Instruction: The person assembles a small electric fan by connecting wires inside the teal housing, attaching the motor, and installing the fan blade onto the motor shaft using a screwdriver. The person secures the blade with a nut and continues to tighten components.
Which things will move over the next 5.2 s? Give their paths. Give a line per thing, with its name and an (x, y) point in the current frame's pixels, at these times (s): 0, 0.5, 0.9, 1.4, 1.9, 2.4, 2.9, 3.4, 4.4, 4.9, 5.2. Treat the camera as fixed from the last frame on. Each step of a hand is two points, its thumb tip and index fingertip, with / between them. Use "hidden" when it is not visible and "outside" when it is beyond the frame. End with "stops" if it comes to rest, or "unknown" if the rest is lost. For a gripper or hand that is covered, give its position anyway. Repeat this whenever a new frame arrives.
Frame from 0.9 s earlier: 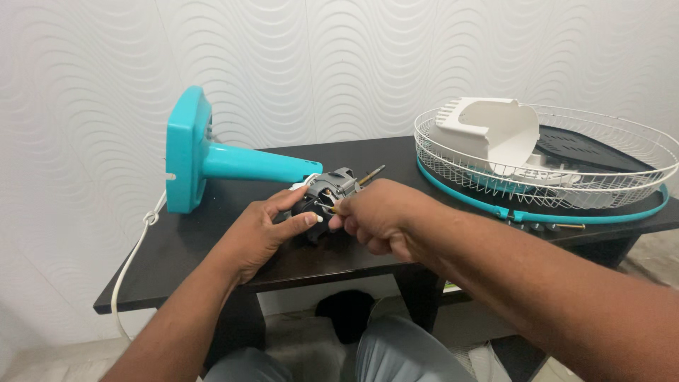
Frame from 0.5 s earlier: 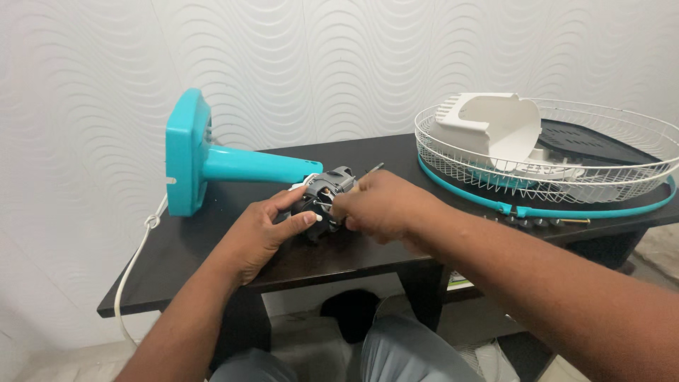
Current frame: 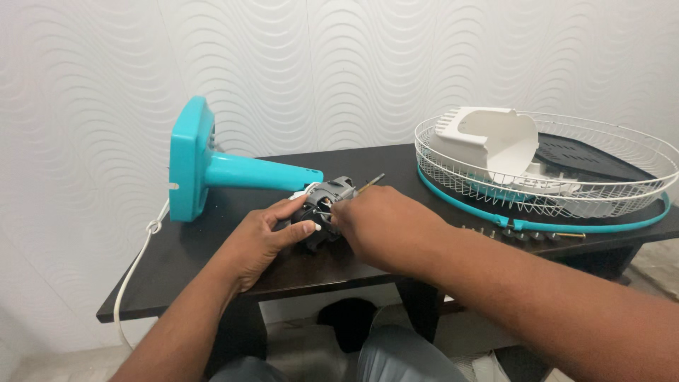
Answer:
yellow-handled screwdriver: (325, 214) (326, 211) (330, 218) (326, 218) (396, 234) (390, 241) (449, 241) (504, 229) (498, 227) (369, 233) (313, 229)
left hand: (313, 226)/(307, 200) (313, 225)/(307, 199) (312, 226)/(304, 199) (311, 225)/(305, 197) (306, 223)/(301, 197) (297, 213)/(295, 198) (302, 227)/(296, 196) (303, 230)/(300, 194) (296, 234)/(299, 193) stops
right hand: (342, 225)/(347, 230) (331, 214)/(337, 230) (339, 211)/(329, 223) (333, 229)/(344, 235) (383, 239)/(398, 239) (382, 249)/(399, 262) (437, 253)/(445, 255) (488, 236)/(494, 223) (485, 233)/(499, 230) (353, 240)/(363, 231) (300, 239)/(310, 226)

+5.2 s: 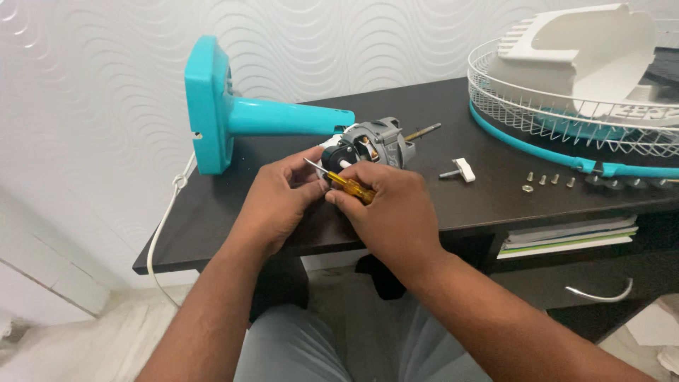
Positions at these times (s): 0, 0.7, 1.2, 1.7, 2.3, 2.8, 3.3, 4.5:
yellow-handled screwdriver: (344, 183) (364, 182) stops
left hand: (325, 185)/(327, 149) (335, 188)/(334, 155) (335, 189)/(332, 154) (336, 188)/(336, 156) stops
right hand: (329, 195)/(340, 179) (354, 187)/(359, 173) (354, 190)/(360, 180) (351, 190)/(358, 180) (344, 190)/(365, 188) (352, 194)/(363, 185) stops

